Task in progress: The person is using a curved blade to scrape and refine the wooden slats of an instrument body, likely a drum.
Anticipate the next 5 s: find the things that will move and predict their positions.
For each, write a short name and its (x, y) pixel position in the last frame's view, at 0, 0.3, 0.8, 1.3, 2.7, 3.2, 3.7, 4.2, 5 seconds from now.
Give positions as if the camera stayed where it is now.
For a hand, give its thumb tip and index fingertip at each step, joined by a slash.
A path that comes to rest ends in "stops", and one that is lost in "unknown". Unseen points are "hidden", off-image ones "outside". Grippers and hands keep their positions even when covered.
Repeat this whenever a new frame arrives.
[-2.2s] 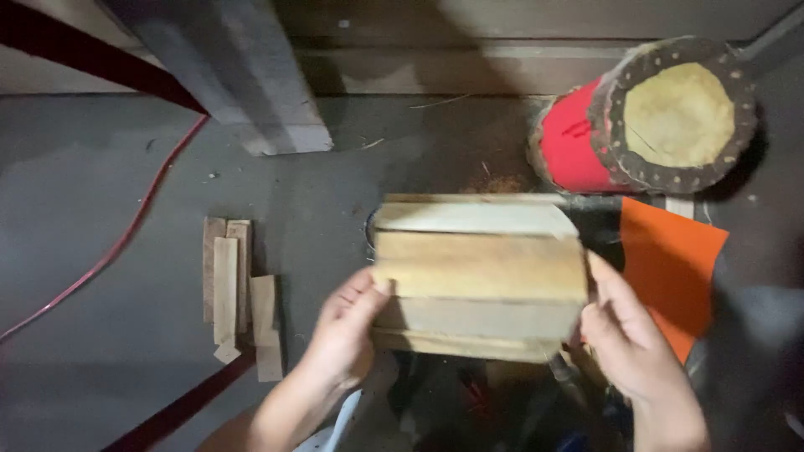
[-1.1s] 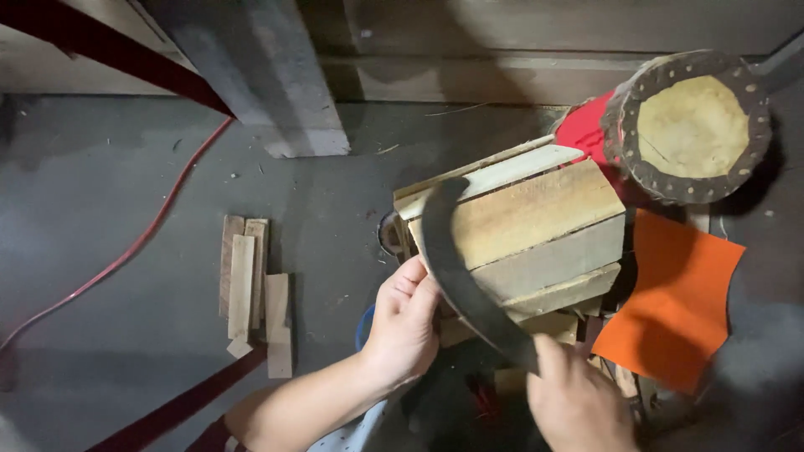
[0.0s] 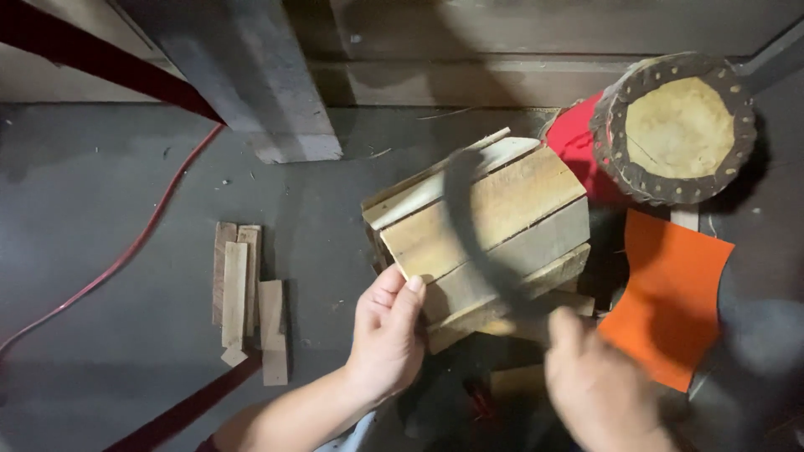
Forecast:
wooden slat drum body: (480, 236) (478, 246) (478, 249) (473, 251) (465, 257) (468, 247) (466, 246) (471, 240) (516, 266)
curved dark blade: (484, 261) (522, 243) (488, 255) (520, 238) (602, 210) (550, 221) (524, 242) (615, 212) (691, 214)
left hand: (418, 281)/(436, 255) (414, 281)/(433, 254) (413, 288)/(431, 264) (409, 284)/(427, 259) (389, 287)/(410, 274) (403, 282)/(421, 276) (403, 275)/(408, 292) (403, 274)/(413, 280) (405, 264)/(444, 265)
right hand: (564, 345)/(568, 334) (589, 334)/(598, 307) (589, 324)/(592, 316) (590, 331)/(596, 302) (648, 292)/(661, 269) (607, 320)/(617, 288) (583, 331)/(589, 300) (628, 303)/(632, 285) (615, 293)/(608, 283)

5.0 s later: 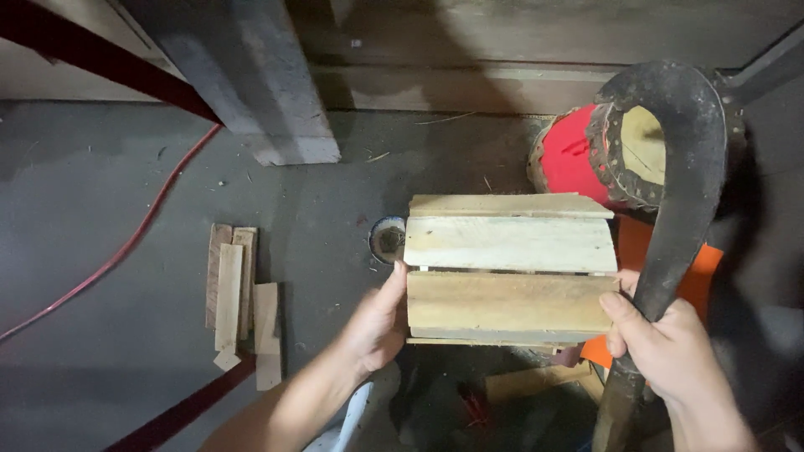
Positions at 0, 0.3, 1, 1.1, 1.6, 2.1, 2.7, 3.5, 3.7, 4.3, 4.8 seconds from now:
wooden slat drum body: (511, 270) (519, 251) (507, 263) (507, 262) (510, 262) (507, 268) (506, 275) (488, 283) (491, 283) (489, 279) (491, 276)
curved dark blade: (681, 220) (698, 221) (689, 221) (686, 221) (691, 223) (680, 221) (682, 224) (598, 225) (579, 238) (563, 249) (441, 315)
left hand: (401, 268)/(439, 269) (408, 273)/(433, 260) (415, 312)/(423, 242) (399, 295)/(421, 242) (421, 328)/(427, 263) (420, 299)/(437, 263) (434, 331)/(440, 273) (437, 308)/(441, 271) (436, 307)/(444, 268) (430, 302)/(438, 261) (433, 308)/(441, 279)
right hand: (608, 297)/(601, 288) (614, 295)/(606, 290) (608, 296)/(606, 321) (606, 296)/(606, 327) (608, 296)/(604, 324) (606, 295)/(594, 312) (609, 298)/(592, 294) (593, 294)/(593, 267) (596, 318)/(602, 287) (593, 339)/(596, 297) (516, 408)/(504, 360)

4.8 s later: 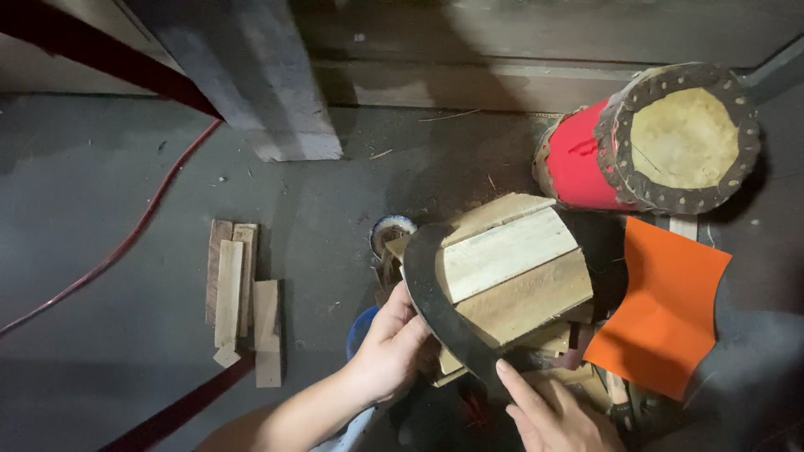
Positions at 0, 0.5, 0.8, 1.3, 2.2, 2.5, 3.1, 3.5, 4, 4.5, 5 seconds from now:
wooden slat drum body: (494, 279) (487, 266) (493, 263) (483, 258) (486, 263) (500, 261) (487, 264) (482, 266) (487, 260) (447, 252) (454, 255)
curved dark blade: (442, 316) (455, 298) (586, 242) (449, 290) (602, 225) (451, 300) (597, 230) (569, 236) (553, 251) (620, 266) (519, 331)
left hand: (434, 311)/(443, 281) (423, 318)/(427, 279) (423, 323)/(427, 276) (423, 314)/(427, 273) (415, 324)/(420, 271) (422, 320)/(430, 283) (409, 325)/(418, 272) (411, 328)/(418, 278) (413, 330)/(417, 275) (389, 314)/(389, 265) (390, 321)/(394, 269)
right hand: (517, 411)/(505, 363) (537, 383)/(530, 339) (618, 354)/(625, 314) (533, 373)/(527, 332) (624, 338)/(630, 295) (539, 387)/(534, 348) (632, 337)/(636, 295) (612, 337)/(616, 298) (595, 353)/(601, 315) (618, 344)/(635, 314) (524, 361)/(536, 339)

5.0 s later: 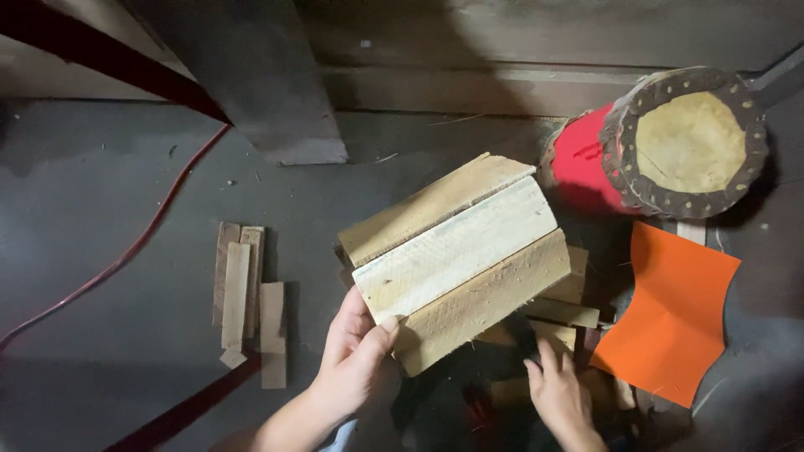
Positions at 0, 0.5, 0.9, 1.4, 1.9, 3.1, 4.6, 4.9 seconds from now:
wooden slat drum body: (455, 259) (457, 270) (455, 275) (456, 276) (458, 281) (459, 280) (452, 269) (459, 273)
left hand: (391, 323)/(395, 272) (398, 336)/(403, 281) (400, 344)/(405, 285) (403, 343)/(407, 287) (407, 346)/(413, 286) (407, 349)/(414, 291) (393, 329)/(393, 273) (397, 330)/(399, 270)
right hand: (526, 366)/(538, 344) (567, 326)/(564, 318) (522, 294)/(517, 283) (528, 314)/(523, 306) (495, 315)/(494, 310) (513, 311)/(506, 302) (641, 288)/(635, 288) (488, 360)/(497, 346)

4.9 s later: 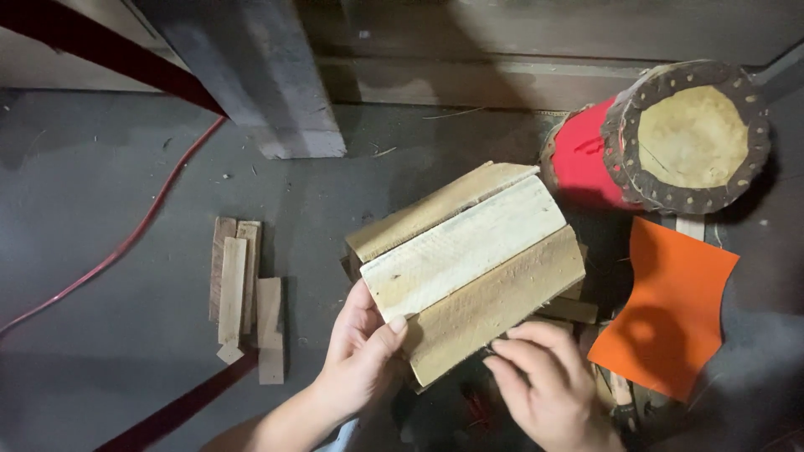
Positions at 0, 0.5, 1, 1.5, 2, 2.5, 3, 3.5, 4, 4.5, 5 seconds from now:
wooden slat drum body: (465, 269) (467, 272) (450, 243) (455, 241) (480, 236) (476, 231) (481, 229) (494, 230) (464, 239) (475, 240) (496, 246)
curved dark blade: (519, 336) (516, 328) (514, 324) (612, 320) (413, 308) (398, 315) (400, 316) (385, 324) (594, 225) (412, 296) (401, 317)
left hand: (401, 326)/(403, 266) (398, 324)/(399, 272) (379, 306)/(383, 257) (390, 307)/(394, 257) (409, 316)/(417, 283) (398, 320)/(410, 283) (410, 319)/(419, 302) (408, 322)/(420, 306) (393, 322)/(403, 271) (395, 317)/(407, 288) (418, 321)/(437, 317)
right hand: (492, 357)/(501, 343) (527, 337)/(524, 338) (520, 372)/(546, 350) (606, 352)/(617, 334) (496, 387)/(503, 353) (482, 397)/(487, 361) (490, 386)/(502, 351) (480, 398)/(486, 358) (605, 344)/(614, 319) (493, 381)/(507, 347) (487, 388)/(497, 352)

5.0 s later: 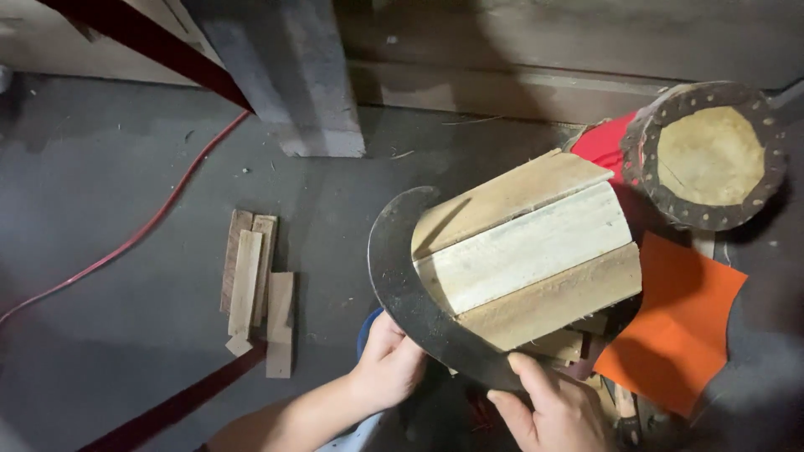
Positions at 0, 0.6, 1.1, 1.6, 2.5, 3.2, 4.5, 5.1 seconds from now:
wooden slat drum body: (520, 251) (520, 255) (509, 245) (543, 270) (603, 323) (611, 327) (578, 315) (575, 309)
curved dark blade: (417, 316) (421, 321) (509, 278) (558, 240) (604, 268) (675, 273) (643, 252) (531, 318)
left hand: (440, 320)/(458, 318) (444, 331)/(463, 331) (428, 321)/(437, 269) (518, 298)/(520, 250) (636, 356)/(626, 300) (640, 357)/(624, 312) (600, 361)/(571, 313) (580, 353)/(567, 337)
right hand: (499, 392)/(509, 357) (517, 394)/(533, 358) (581, 388)/(601, 351) (654, 354)/(663, 356) (643, 351)/(633, 314) (675, 378)/(668, 362) (643, 342)/(629, 333) (617, 337)/(623, 328)

